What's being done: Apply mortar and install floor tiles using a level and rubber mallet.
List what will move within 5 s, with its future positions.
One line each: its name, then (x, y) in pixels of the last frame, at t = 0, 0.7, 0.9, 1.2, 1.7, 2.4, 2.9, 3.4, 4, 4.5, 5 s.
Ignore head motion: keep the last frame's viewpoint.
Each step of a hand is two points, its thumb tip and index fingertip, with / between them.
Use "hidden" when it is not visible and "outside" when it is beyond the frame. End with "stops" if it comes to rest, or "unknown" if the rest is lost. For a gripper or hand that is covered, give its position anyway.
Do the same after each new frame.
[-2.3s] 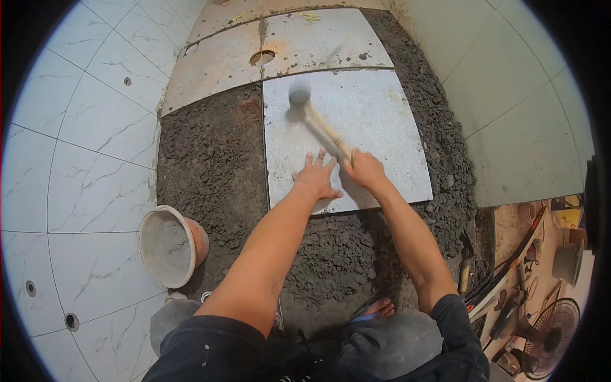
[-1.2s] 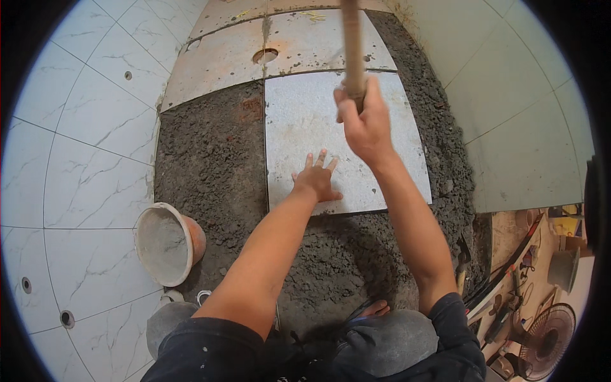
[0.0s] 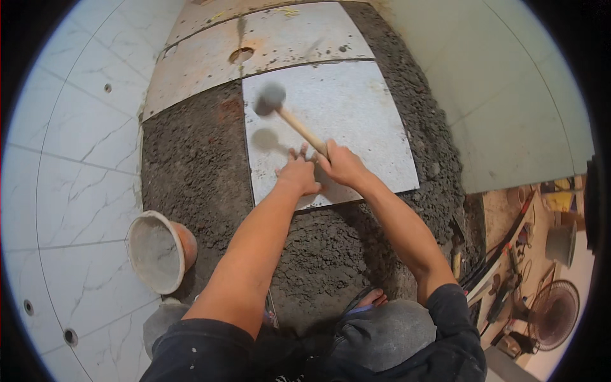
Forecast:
rubber mallet with wooden handle: (293, 121) (395, 85) (339, 104) (399, 34) (341, 61) (284, 119) (317, 89) (307, 140) (326, 186) (305, 177) (324, 178)
left hand: (323, 191)/(315, 157) (323, 191)/(314, 150) (320, 190)/(315, 150) (298, 189)/(288, 150) (268, 201)/(257, 156) (267, 202)/(257, 158) (265, 201)/(258, 158) (266, 202)/(259, 158) (266, 201)/(258, 163) (266, 199)/(258, 157) (265, 200)/(258, 157)
right hand: (315, 148)/(327, 143) (361, 130)/(372, 131) (346, 152)/(360, 149) (372, 97)/(383, 96) (321, 135)/(334, 135) (311, 162)/(322, 156) (323, 155)/(334, 152) (329, 207)/(334, 196) (326, 207)/(335, 201) (330, 209)/(344, 207) (335, 213)/(344, 208)

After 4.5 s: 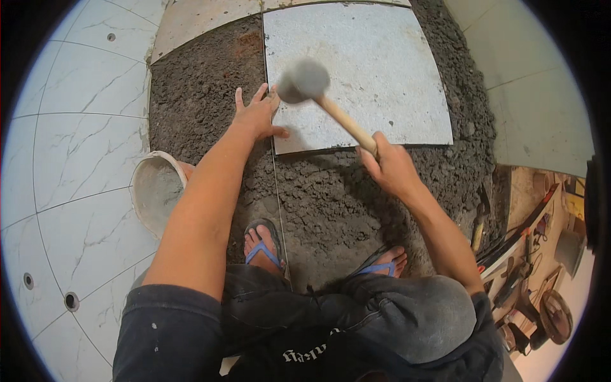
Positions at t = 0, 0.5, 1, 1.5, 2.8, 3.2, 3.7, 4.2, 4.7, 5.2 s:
rubber mallet with wooden handle: (334, 112) (356, 115) (337, 113) (325, 76) (313, 32) (304, 24) outside (298, 24) (326, 58) (369, 200)
right hand: (360, 149)/(375, 149) (366, 154)/(376, 150) (365, 151)/(379, 151) (347, 95)/(355, 94) (329, 73)/(344, 71) (323, 60)/(336, 57) (312, 32)/(324, 30) (312, 41)/(323, 39) (333, 83)/(339, 96) (385, 245)/(389, 248)

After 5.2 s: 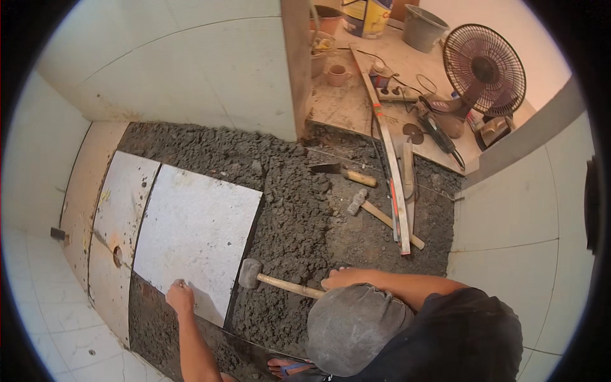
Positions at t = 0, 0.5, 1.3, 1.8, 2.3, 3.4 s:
black and silver spirit level: (385, 138) (391, 138) (434, 133) (196, 200) (217, 216) (233, 208)
left hand: (194, 290)/(184, 283) (257, 251)/(259, 247) (245, 236)/(236, 230) (244, 244)/(227, 237) (250, 246)/(237, 237) (316, 223)/(301, 204)
right hand: (325, 283)/(334, 277) (382, 145)/(393, 134) (432, 146)/(427, 125) (258, 210)/(265, 196) (253, 205)/(255, 192) (244, 213)/(245, 198)

